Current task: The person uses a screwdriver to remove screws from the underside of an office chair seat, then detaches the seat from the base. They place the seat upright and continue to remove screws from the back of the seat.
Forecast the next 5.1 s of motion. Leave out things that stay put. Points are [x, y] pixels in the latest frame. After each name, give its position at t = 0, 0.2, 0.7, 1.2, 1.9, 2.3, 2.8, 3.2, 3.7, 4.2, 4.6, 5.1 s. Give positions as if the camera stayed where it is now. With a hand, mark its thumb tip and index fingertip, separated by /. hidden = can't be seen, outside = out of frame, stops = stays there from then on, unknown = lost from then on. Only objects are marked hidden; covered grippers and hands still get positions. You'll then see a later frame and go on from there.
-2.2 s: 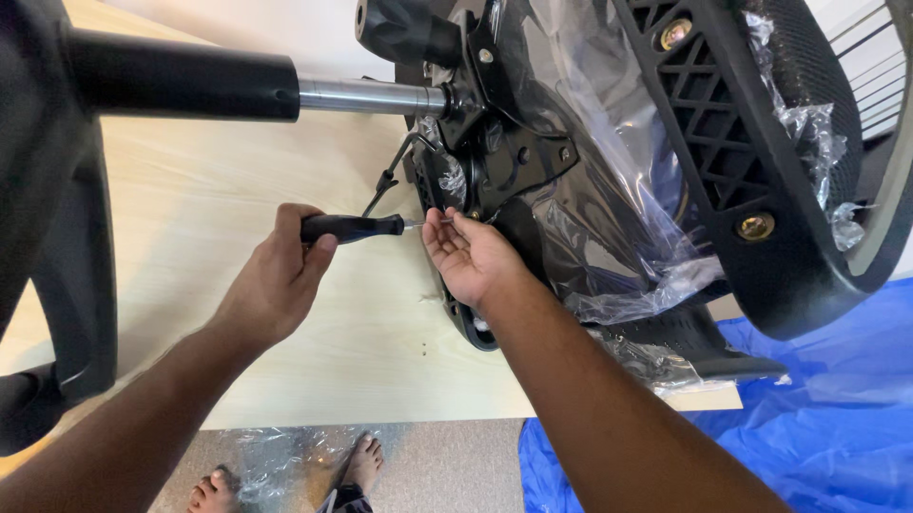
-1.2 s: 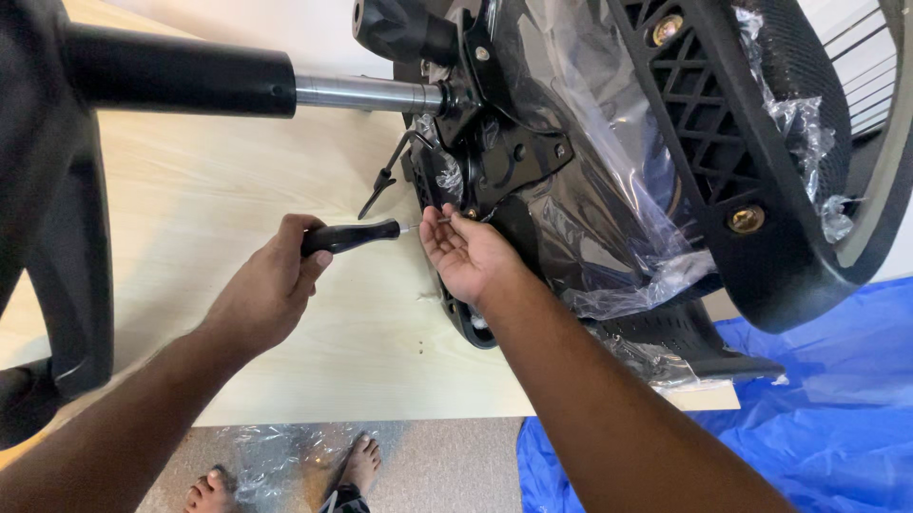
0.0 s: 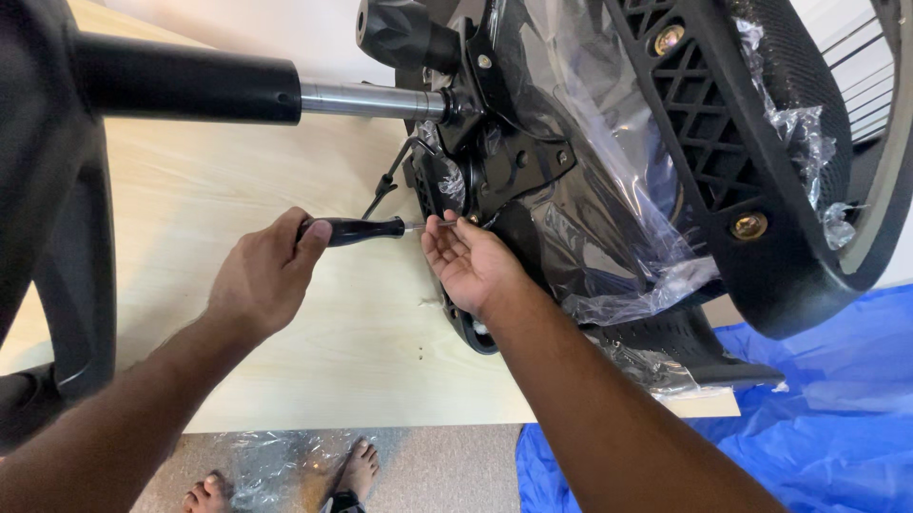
black-handled screwdriver: [375, 229] [373, 238] [376, 239] [376, 247] [385, 237] [384, 242] [380, 244] [364, 255] [264, 274] [141, 285] [29, 360] outside
brass screw: [471, 219] [469, 220] [471, 221] [474, 223] [479, 222] [479, 215] [471, 221] [449, 234] [357, 241] [152, 251] [107, 326] outside
left hand: [322, 226]/[305, 257] [314, 217]/[307, 270] [331, 250]/[316, 249] [314, 230]/[327, 287] [334, 224]/[320, 283] [333, 242]/[328, 281] [332, 248]/[328, 280] [314, 259]/[308, 292] [195, 271]/[208, 304] [88, 274]/[110, 286] [15, 339]/[47, 301] outside
right hand: [463, 219]/[448, 217] [459, 220]/[446, 220] [463, 224]/[449, 222] [466, 225]/[451, 222] [470, 220]/[459, 222] [468, 218]/[454, 219] [476, 218]/[467, 225] [460, 227]/[454, 232] [353, 250]/[354, 244] [148, 253]/[153, 258] [42, 343]/[62, 345] outside

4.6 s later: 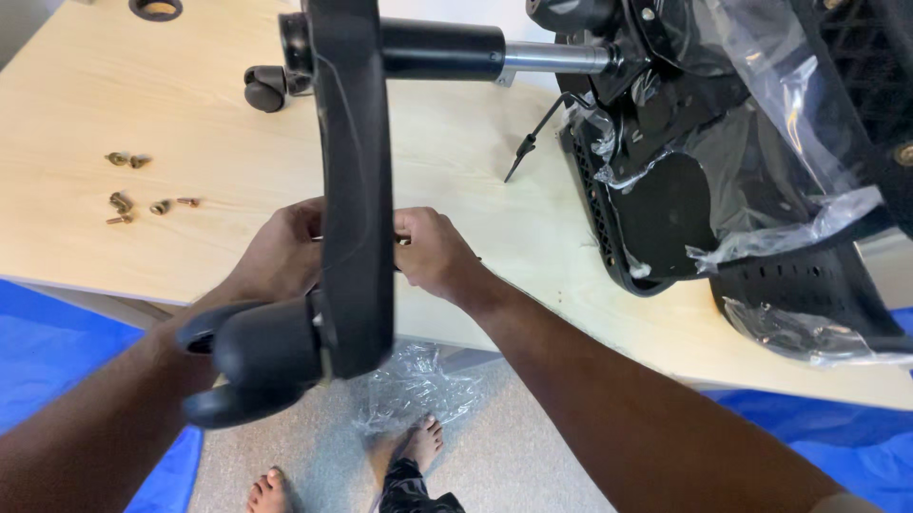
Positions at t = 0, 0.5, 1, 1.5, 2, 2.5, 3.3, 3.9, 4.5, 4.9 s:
black-handled screwdriver: [353, 264] [270, 328] [194, 291] [150, 221] [166, 210] [240, 227] [253, 226] [330, 375] [616, 195] outside
brass screw: [402, 241] [270, 298] [217, 247] [169, 201] [126, 159] [126, 169] hidden hidden hidden hidden
wheeled chair base with gas lift and mounting plate: [364, 47] [364, 47] [364, 47] [364, 47] [364, 47] [364, 47] [364, 47] [364, 47] [399, 87] [375, 80]
black chair seat with armrests: [763, 121] [763, 121] [763, 121] [763, 121] [763, 121] [763, 121] [763, 121] [763, 121] [763, 121] [737, 106]
left hand: [360, 242]/[363, 225] [261, 314]/[265, 296] [193, 286]/[201, 267] [156, 208]/[169, 209] [107, 163]/[118, 160] [118, 168]/[123, 168] [169, 176]/[169, 172] [343, 170]/[349, 200] [422, 123]/[424, 150] [402, 111]/[410, 152]
right hand: [372, 247]/[374, 253] [271, 305]/[283, 327] [192, 261]/[214, 264] [164, 203]/[182, 201] [173, 196]/[192, 225] [253, 213]/[261, 245] [267, 213]/[272, 246] [318, 400]/[335, 400] [584, 175]/[582, 205] [751, 1]/[791, 31]

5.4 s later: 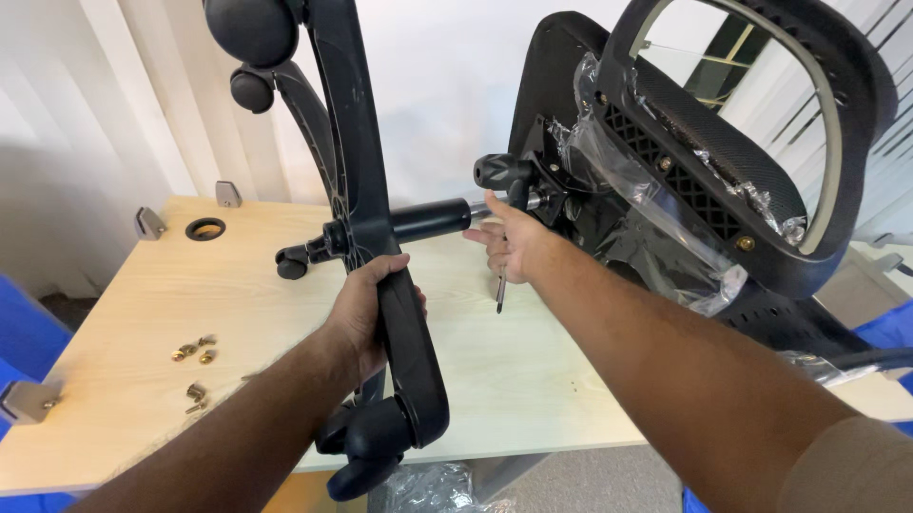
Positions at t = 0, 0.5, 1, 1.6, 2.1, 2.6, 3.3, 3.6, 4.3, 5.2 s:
black-handled screwdriver: [514, 221] [536, 218] [668, 143] [843, 210] [846, 204] [881, 219] [889, 222] [904, 230] [908, 233] [855, 238]
wheeled chair base with gas lift and mounting plate: [368, 232] [370, 227] [378, 226] [361, 230] [369, 216] [400, 213] [372, 220] [358, 222] [358, 218] [295, 234]
black chair seat with armrests: [663, 192] [665, 182] [663, 181] [634, 198] [620, 191] [625, 190] [630, 191] [629, 195] [640, 202] [611, 209]
left hand: [403, 256]/[412, 288] [404, 251]/[407, 280] [413, 253]/[380, 259] [496, 227]/[488, 200] [486, 228]/[481, 215] [493, 248]/[458, 231] [451, 238]/[427, 220] [433, 237]/[410, 224] [433, 193]/[418, 182] [349, 187]/[331, 177]
right hand: [488, 190]/[477, 230] [508, 202]/[509, 224] [632, 153]/[638, 175] [786, 207]/[827, 252] [795, 197]/[797, 249] [875, 181]/[785, 210] [882, 184]/[791, 205] [887, 191]/[804, 208] [881, 197]/[815, 218] [828, 206]/[759, 220]

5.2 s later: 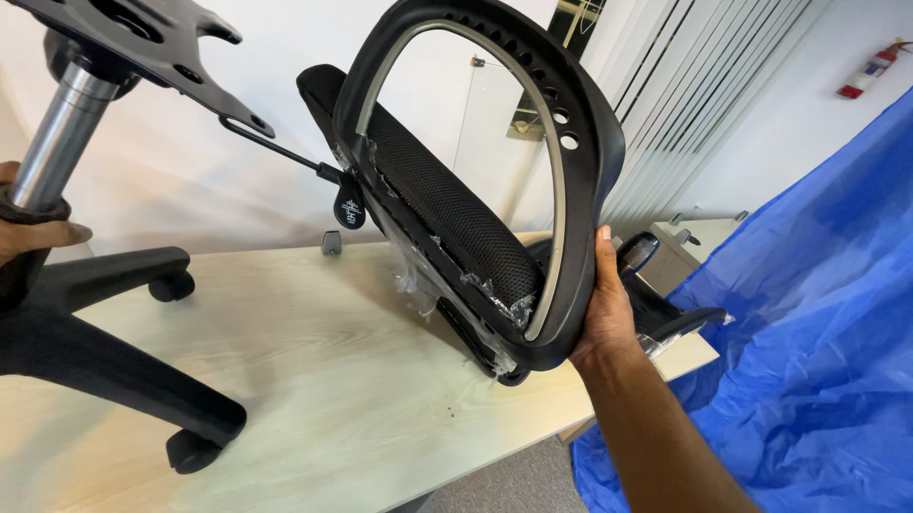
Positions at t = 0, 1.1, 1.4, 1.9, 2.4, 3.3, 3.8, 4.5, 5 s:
black-handled screwdriver: [633, 258] [574, 252] [545, 265] [528, 291] [550, 325] [546, 382] [537, 396] [585, 384] [567, 352]
wheeled chair base with gas lift and mounting plate: [17, 321] [51, 347] [37, 355] [45, 339] stops
black chair seat with armrests: [442, 228] [369, 252] [339, 267] [338, 301] [379, 302] [486, 308] [458, 308] [486, 302] [475, 304]
left hand: [102, 243]/[70, 231] [77, 259]/[49, 261] [59, 265]/[31, 270] outside [451, 272]/[455, 261] [480, 388]/[471, 381] [461, 403]/[444, 394] [409, 372]/[431, 377] [408, 344]/[402, 347]
right hand: [609, 230]/[559, 244] [534, 234]/[498, 256] [500, 251]/[483, 260] [480, 279]/[472, 303] [519, 311]/[503, 317] [520, 379]/[535, 406] [511, 394]/[511, 417] [560, 378]/[563, 396] [546, 309]/[553, 335]

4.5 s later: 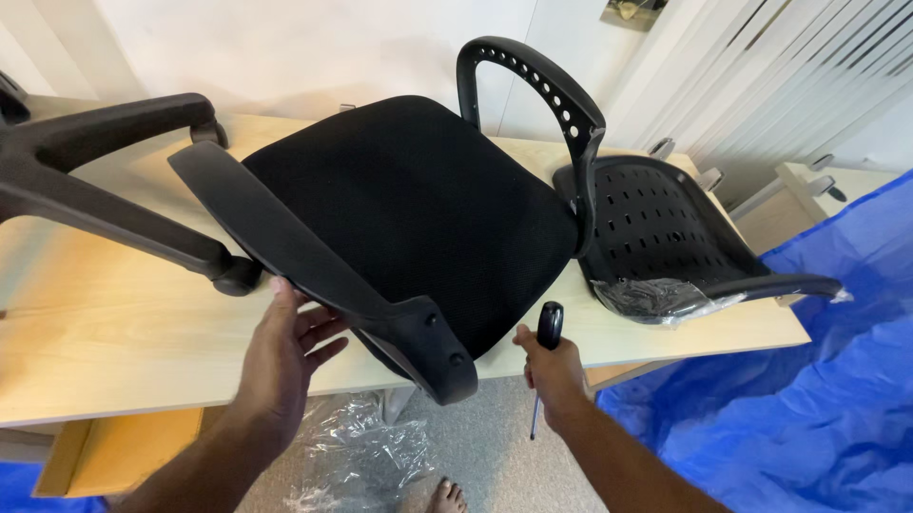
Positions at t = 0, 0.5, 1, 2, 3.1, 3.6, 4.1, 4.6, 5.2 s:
black-handled screwdriver: [546, 345] [550, 304] [536, 301] [690, 82] [702, 184] [699, 267] [700, 301] [562, 370] [527, 399]
black chair seat with armrests: [411, 221] [420, 225] [436, 219] [539, 106] [547, 128] [603, 216] [627, 236] [587, 219] [568, 204]
left hand: [273, 284]/[328, 298] [262, 251]/[285, 256] [314, 221]/[236, 231] [342, 240]/[339, 252] [370, 276]/[342, 291] outside outside outside outside
right hand: [517, 331]/[518, 352] [535, 249]/[539, 281] [523, 256]/[523, 280] [642, 82]/[643, 86] [643, 188]/[676, 167] [651, 268]/[690, 228] [653, 297]/[671, 259] [555, 337]/[533, 373] [519, 328]/[502, 334]

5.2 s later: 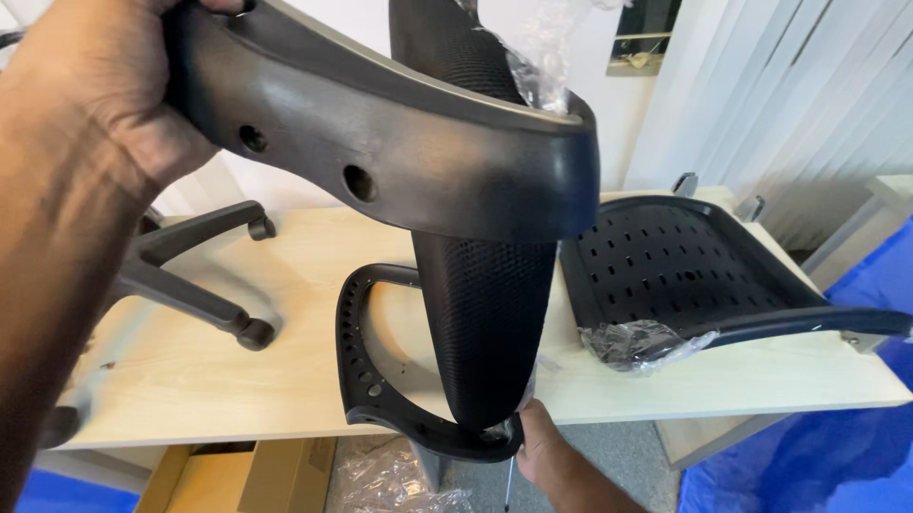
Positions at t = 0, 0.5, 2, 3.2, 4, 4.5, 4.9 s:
black-handled screwdriver: [511, 470] [646, 359] [624, 303] [279, 212] [252, 225] [252, 236] [267, 228]
black chair seat with armrests: [482, 256] [451, 243] [423, 273] [411, 260] [376, 274] stops
left hand: outside [103, 112]/[128, 122] [287, 388]/[293, 340] [260, 301]/[298, 320] [260, 292]/[285, 323] stops
right hand: [500, 388]/[492, 395] [608, 316]/[590, 332] [575, 312]/[626, 331] [240, 193]/[273, 193] [211, 225]/[248, 215] [214, 232]/[248, 222] [226, 228]/[266, 220]

